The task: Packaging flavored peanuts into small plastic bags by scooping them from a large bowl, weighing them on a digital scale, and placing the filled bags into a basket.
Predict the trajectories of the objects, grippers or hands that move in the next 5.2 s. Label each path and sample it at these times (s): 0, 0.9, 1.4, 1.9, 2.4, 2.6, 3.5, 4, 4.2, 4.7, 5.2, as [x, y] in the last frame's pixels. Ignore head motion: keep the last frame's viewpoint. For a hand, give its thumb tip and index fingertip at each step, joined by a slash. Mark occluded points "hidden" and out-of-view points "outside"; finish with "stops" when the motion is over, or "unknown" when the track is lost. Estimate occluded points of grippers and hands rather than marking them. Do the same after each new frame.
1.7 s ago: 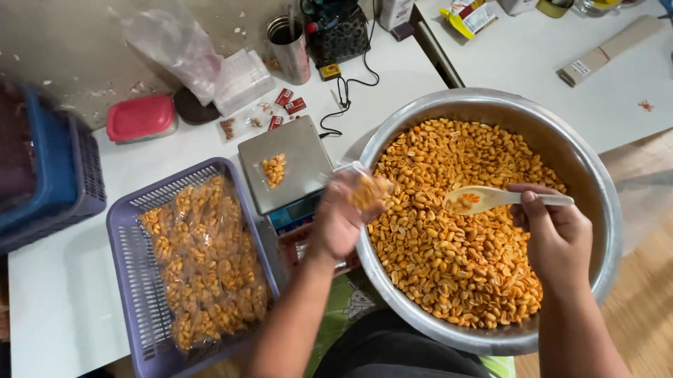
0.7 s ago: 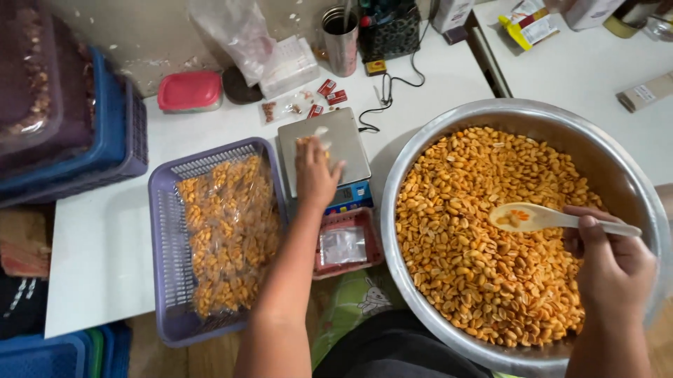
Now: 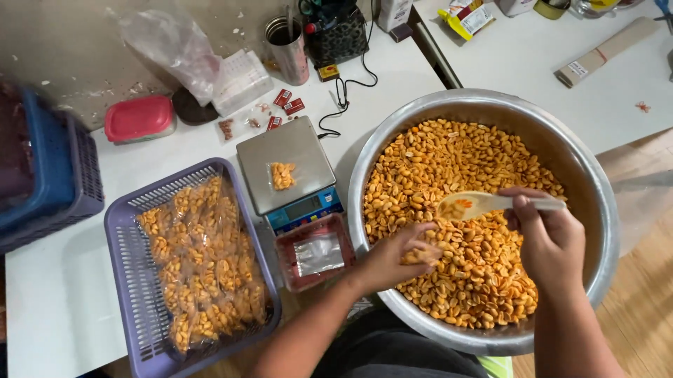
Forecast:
cream plastic spoon with orange flower print: [496, 204] [527, 203] [531, 175] [534, 154] [495, 185] [504, 184] [472, 200] [475, 202] [506, 192] [524, 201] [519, 204]
small clear bag of peanuts: [282, 175] [288, 174] [198, 190] [219, 190] hidden hidden hidden hidden hidden hidden hidden
small clear bag of peanuts: [421, 253] [280, 152] [266, 157] [266, 157] [266, 157] [266, 157] [266, 157] [266, 157] [266, 157] [266, 157] [290, 167]
small clear bag of peanuts: hidden hidden hidden hidden hidden [312, 232] [400, 234] [414, 233] [344, 195] [290, 179] [290, 179]
left hand: [431, 269]/[436, 225] [310, 162]/[299, 150] [182, 181]/[184, 180] [231, 195]/[215, 183] [314, 248]/[314, 241] [310, 235]/[316, 223] [405, 243]/[406, 240] [415, 238]/[424, 228] [345, 198]/[352, 188] [251, 181]/[258, 154] [264, 160]/[277, 159]
right hand: [519, 199]/[502, 194] [555, 197]/[537, 193] unknown

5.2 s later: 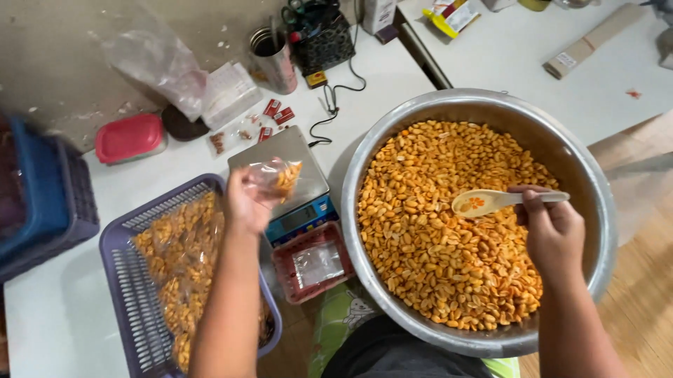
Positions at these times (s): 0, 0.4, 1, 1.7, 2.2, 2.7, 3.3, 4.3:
cream plastic spoon with orange flower print: [507, 200] [503, 204] [490, 207] [484, 205] [478, 202] [490, 204] [498, 193] [487, 199]
small clear bag of peanuts: [279, 176] [387, 219] [418, 255] [413, 250] [408, 248] [421, 251] [350, 200] [264, 172]
small clear bag of peanuts: [279, 188] [279, 188] [279, 188] [279, 188] [279, 188] [279, 188] [279, 188] [414, 255]
left hand: [252, 171]/[265, 169] [391, 240]/[403, 214] [424, 274]/[433, 242] [418, 268]/[426, 239] [423, 265]/[425, 235] [426, 270]/[432, 229] [331, 193]/[346, 195] [422, 273]/[426, 230]
right hand: [529, 192]/[512, 190] [527, 195]/[508, 194] [511, 201]/[494, 198] [506, 198]/[485, 195] [498, 194]/[485, 193] [515, 198]/[499, 196] [516, 191]/[504, 189] [509, 194]/[492, 192]

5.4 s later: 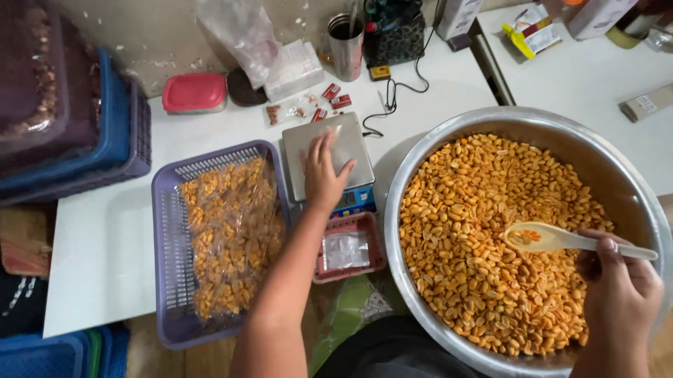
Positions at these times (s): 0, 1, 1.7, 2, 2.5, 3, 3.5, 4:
cream plastic spoon with orange flower print: [573, 242] [601, 257] [590, 256] [587, 253] [594, 257] [594, 259] [579, 253] [552, 243]
small clear bag of peanuts: hidden [457, 268] [322, 143] [316, 144] [316, 144] [316, 144] [354, 150] [463, 272]
small clear bag of peanuts: [324, 142] [320, 169] [325, 172] [327, 173] [427, 238] [376, 199] [349, 181] [324, 166]
left hand: [354, 161]/[333, 138] [453, 246]/[474, 247] [339, 140]/[338, 139] [345, 182]/[334, 176] [419, 224]/[425, 210] [374, 200]/[385, 194] [353, 147]/[336, 126] [467, 292]/[482, 255]
right hand: [605, 237]/[587, 233] [633, 258]/[614, 249] [627, 258]/[606, 248] [625, 254]/[603, 246] [628, 255]/[608, 247] [637, 262]/[612, 252] [609, 247]/[594, 244] [583, 237]/[565, 233]

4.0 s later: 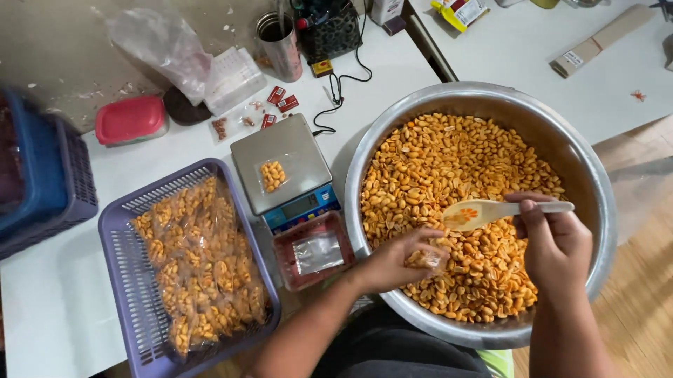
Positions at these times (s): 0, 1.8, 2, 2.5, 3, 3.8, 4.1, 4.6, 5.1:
cream plastic spoon with orange flower print: [503, 210] [546, 161] [545, 161] [511, 188] [481, 196] [494, 182] [463, 196] [546, 149] [502, 186]
small clear bag of peanuts: hidden hidden hidden [315, 221] [411, 242] [416, 236] [423, 232] [279, 175] [276, 179]
left hand: [433, 274]/[443, 234] [261, 207]/[256, 204] [317, 242]/[318, 238] [318, 220]/[319, 203] [403, 228]/[411, 226] [424, 240]/[422, 231] [429, 252]/[425, 232] [293, 176]/[290, 168] [307, 252]/[313, 241]
right hand: [528, 200]/[512, 199] [566, 157]/[572, 146] [564, 165]/[552, 157] [537, 179]/[518, 184] [507, 184]/[491, 186] [512, 167]/[492, 167] [486, 189]/[471, 190] [559, 147]/[545, 156] [522, 176]/[503, 179]

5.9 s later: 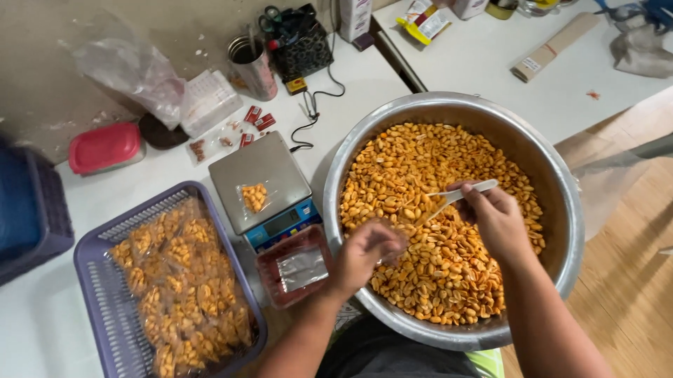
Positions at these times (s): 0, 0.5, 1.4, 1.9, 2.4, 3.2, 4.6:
cream plastic spoon with orange flower print: [450, 197] [436, 199] [495, 177] [494, 186] [492, 197] [450, 196] [499, 197]
small clear bag of peanuts: [253, 197] [253, 197] [252, 212] [164, 244] hidden hidden hidden
small clear bag of peanuts: [389, 248] [399, 233] [255, 173] [255, 173] [255, 173] [255, 173] [332, 203]
small clear bag of peanuts: hidden hidden hidden hidden hidden [382, 241] [243, 195]
left hand: [396, 245]/[393, 242] [410, 252]/[401, 229] [238, 213]/[242, 206] [186, 244]/[168, 230] [288, 259]/[297, 250] [392, 248]/[389, 239] [311, 195]/[311, 193]
right hand: [467, 189]/[455, 191] [459, 193]/[444, 189] [520, 173]/[512, 167] unknown

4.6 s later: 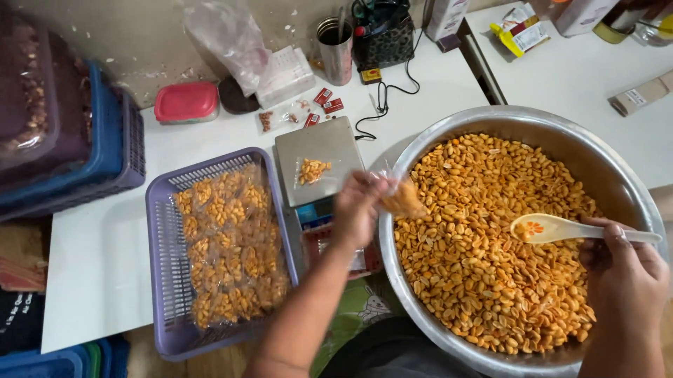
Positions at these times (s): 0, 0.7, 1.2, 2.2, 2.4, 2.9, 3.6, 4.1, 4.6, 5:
cream plastic spoon with orange flower print: [578, 230] [588, 240] [571, 238] [547, 230] [563, 233] [571, 206] [580, 178] [546, 212] [528, 211] [526, 188]
small clear bag of peanuts: [401, 196] [436, 256] [315, 147] [315, 147] [315, 147] [263, 175] hidden hidden hidden hidden
small clear bag of peanuts: [311, 170] [311, 170] [320, 166] [444, 271] [336, 196] [249, 176] hidden hidden hidden hidden
small clear bag of peanuts: hidden hidden hidden hidden hidden hidden hidden [335, 225] [439, 244] [441, 239]
left hand: [382, 183]/[382, 182] [429, 224]/[443, 234] [345, 176]/[318, 158] [444, 257]/[456, 248] [348, 192]/[352, 187] [251, 166]/[226, 165] [341, 239]/[338, 229] [331, 230]/[344, 219] [447, 255]/[445, 248] [453, 253]/[452, 229]
right hand: [610, 225]/[591, 222] [621, 234]/[600, 230] [599, 235]/[582, 231] [576, 226]/[559, 220] [594, 230]/[577, 225] unknown

